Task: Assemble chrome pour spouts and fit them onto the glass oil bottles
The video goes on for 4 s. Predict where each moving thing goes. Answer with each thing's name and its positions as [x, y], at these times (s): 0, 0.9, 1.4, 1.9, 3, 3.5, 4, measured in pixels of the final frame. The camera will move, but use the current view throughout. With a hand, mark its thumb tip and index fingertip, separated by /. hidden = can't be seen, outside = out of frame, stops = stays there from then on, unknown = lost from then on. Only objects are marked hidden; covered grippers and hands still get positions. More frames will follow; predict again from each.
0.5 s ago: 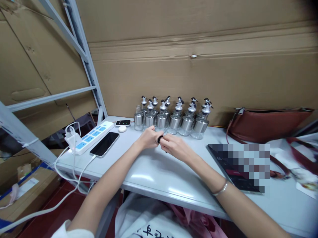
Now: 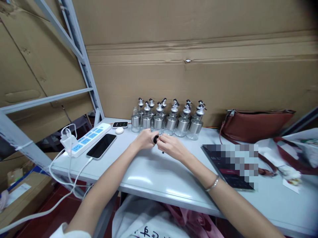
chrome pour spout: [154, 138] [141, 141] [134, 143] stops
round black spout stopper: [156, 139] [142, 156] stops
glass oil bottle with steel sleeve: [147, 122] [147, 122] [147, 123] [155, 126] [164, 141] [162, 136] [146, 125]
chrome pour spout: [147, 107] [147, 107] [147, 107] [151, 112] [148, 119] [156, 123] [142, 117]
black spout lever: hidden hidden hidden [149, 109] [145, 118] [155, 121] [140, 117]
left hand: [153, 141]/[154, 141] [148, 141]/[146, 134] [148, 114]/[142, 106] [159, 110]/[154, 110] [157, 117]/[153, 119] [167, 126]/[164, 125] [148, 118]/[146, 116]
right hand: [159, 143]/[158, 146] [144, 159]/[139, 154] [159, 139]/[157, 139] [160, 136]/[169, 119] [158, 137]/[164, 124] [159, 136]/[170, 118] [170, 129]/[176, 114]

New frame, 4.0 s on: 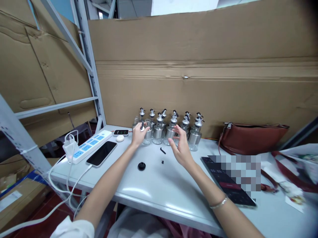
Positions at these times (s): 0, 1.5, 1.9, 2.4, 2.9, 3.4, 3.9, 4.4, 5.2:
chrome pour spout: [143, 126] [144, 138] [148, 137] [159, 148] [160, 148] [158, 143] [156, 142] [154, 142] [159, 143]
black spout lever: [142, 126] hidden hidden [162, 145] [163, 145] [170, 144] [167, 152] [165, 151] [164, 155]
left hand: [148, 127]/[147, 125] [147, 142]/[145, 142] [153, 141]/[148, 138] [162, 151]/[159, 150] [162, 151]/[158, 151] [160, 144]/[158, 142] [158, 142]/[159, 141] [156, 141]/[158, 139] [161, 144]/[160, 142]
right hand: [170, 139]/[176, 124] [168, 141]/[168, 131] [167, 142]/[165, 135] [159, 149]/[163, 145] [160, 147]/[164, 146] [169, 141]/[168, 144] [171, 153]/[169, 154] [169, 152]/[163, 153] [165, 144]/[162, 142]

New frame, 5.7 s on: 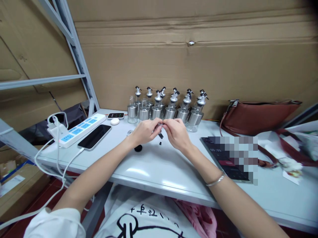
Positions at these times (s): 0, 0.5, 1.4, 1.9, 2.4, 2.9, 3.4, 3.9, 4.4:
chrome pour spout: [158, 126] [159, 126] [160, 124] [155, 122] [150, 123] [151, 124] [156, 125] [161, 125] [158, 126]
small black spout cap: hidden hidden hidden [163, 129] [163, 143] [161, 144] [163, 146] stops
left hand: [161, 127]/[161, 125] [162, 127]/[163, 126] [161, 126]/[164, 123] [157, 123]/[159, 121] [153, 124]/[155, 122] [155, 124]/[155, 123] [158, 121]/[158, 120] [161, 124]/[163, 122] [158, 126]/[158, 125]
right hand: [163, 125]/[160, 127] [164, 124]/[165, 130] [163, 122]/[165, 133] [161, 130]/[163, 129] [166, 147]/[164, 144] [163, 148]/[158, 147] [158, 128]/[155, 125] [164, 120]/[164, 127] [161, 123]/[164, 129]

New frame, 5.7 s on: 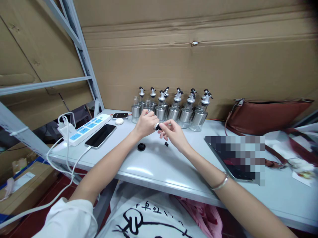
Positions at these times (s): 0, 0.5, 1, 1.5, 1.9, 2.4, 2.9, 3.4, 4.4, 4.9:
chrome pour spout: [157, 126] [155, 125] [132, 119] [140, 126] [139, 128] [150, 128] stops
round black spout stopper: [158, 128] [158, 126] [167, 130] [152, 145] [148, 146] [149, 150] stops
glass oil bottle with steel sleeve: [160, 112] [160, 112] [160, 112] [160, 112] [160, 112] [160, 112] [160, 112] [162, 113] [149, 126] [149, 127]
chrome pour spout: [161, 97] [161, 97] [161, 97] [161, 97] [161, 97] [161, 97] [161, 97] [163, 97] [162, 125] [163, 126]
left hand: [157, 122]/[154, 126] [155, 122]/[153, 127] [136, 118]/[135, 122] [147, 129]/[142, 128] [143, 137]/[143, 125] [150, 131]/[154, 127] [152, 122]/[150, 118] [165, 111]/[160, 102] [161, 127]/[161, 122] [166, 131]/[162, 123]
right hand: [159, 125]/[163, 128] [157, 127]/[161, 129] [165, 130]/[165, 134] [151, 147]/[147, 137] [145, 151]/[141, 142] [147, 150]/[146, 144] [155, 135]/[155, 134] [167, 122]/[166, 125] [166, 124]/[163, 122] [166, 125]/[164, 125]

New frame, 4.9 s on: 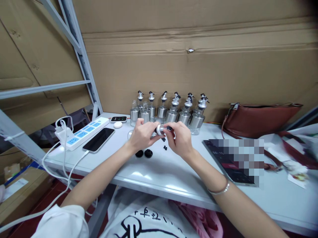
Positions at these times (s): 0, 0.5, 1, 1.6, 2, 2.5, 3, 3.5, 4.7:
glass oil bottle with steel sleeve: [148, 132] [149, 130] [153, 109] [159, 117] stops
chrome pour spout: [161, 130] [165, 126] [178, 116] [178, 116] [164, 127] [167, 132] [161, 136] [160, 138] [159, 135]
black spout lever: [169, 128] [173, 121] hidden hidden hidden [174, 129] [167, 132] [167, 127] [168, 137]
left hand: [164, 135]/[160, 127] [163, 134]/[158, 126] [161, 95]/[159, 93] [165, 104]/[161, 97] [167, 135]/[164, 121] [168, 139]/[168, 132] [168, 139]/[160, 137] [163, 138]/[159, 138] [163, 135]/[160, 136]
right hand: [165, 129]/[162, 129] [171, 120]/[168, 124] [183, 111]/[182, 118] [180, 112]/[180, 116] [168, 119]/[167, 120] [167, 132]/[170, 128] [161, 140]/[164, 132] [173, 122]/[172, 131] [171, 138]/[168, 139]

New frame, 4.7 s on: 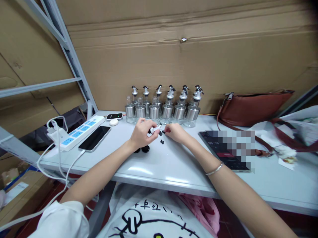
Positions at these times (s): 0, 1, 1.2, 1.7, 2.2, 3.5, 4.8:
right hand: [168, 132]/[165, 133] [167, 131]/[163, 132] [166, 129]/[163, 130] [166, 131]/[163, 133] [162, 132]/[158, 133] [160, 119]/[156, 120] [160, 121]/[163, 128]

